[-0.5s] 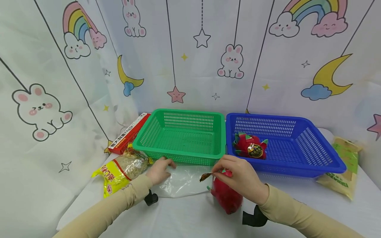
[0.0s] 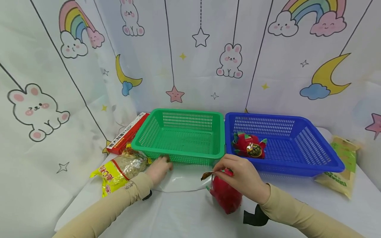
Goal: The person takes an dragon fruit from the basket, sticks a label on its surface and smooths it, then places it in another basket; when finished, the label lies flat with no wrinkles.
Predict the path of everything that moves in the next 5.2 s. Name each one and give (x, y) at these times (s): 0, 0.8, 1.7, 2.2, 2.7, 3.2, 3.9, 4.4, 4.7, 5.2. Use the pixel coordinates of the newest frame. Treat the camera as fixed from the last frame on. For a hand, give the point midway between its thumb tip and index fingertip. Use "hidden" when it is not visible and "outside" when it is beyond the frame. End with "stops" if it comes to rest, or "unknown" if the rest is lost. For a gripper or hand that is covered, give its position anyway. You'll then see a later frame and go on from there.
round black and gold label: (207, 175) (211, 175) (225, 195) (227, 200) stops
left hand: (170, 171) (170, 178) (216, 185) (227, 189) (226, 187) (228, 188) (228, 193) (229, 193) (224, 189) (227, 186)
right hand: (216, 175) (221, 174) (230, 192) (234, 193) (233, 194) (229, 183) (228, 188) (229, 189) stops

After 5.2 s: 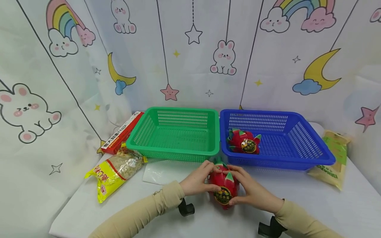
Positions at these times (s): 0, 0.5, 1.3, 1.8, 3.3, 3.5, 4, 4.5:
red dragon fruit: (223, 187) (223, 187) (223, 188) (236, 191) (274, 135) (274, 135) (275, 133) (277, 131)
round black and gold label: (223, 195) (223, 195) (223, 195) (245, 202) (282, 142) (282, 141) (281, 139) (280, 137)
left hand: (222, 182) (220, 180) (217, 186) (213, 181) (235, 156) stops
right hand: (227, 186) (230, 185) (227, 175) (237, 178) (284, 122) stops

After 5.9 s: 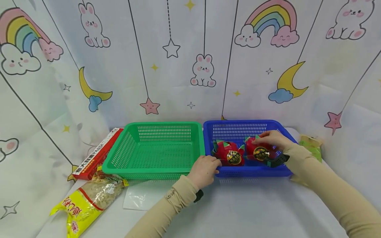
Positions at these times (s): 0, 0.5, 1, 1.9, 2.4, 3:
red dragon fruit: (259, 149) (256, 151) (255, 153) stops
round black and gold label: (261, 153) (258, 155) (257, 159) (255, 161) stops
right hand: (259, 139) (255, 142) (255, 145) (253, 148) (254, 147) (258, 148)

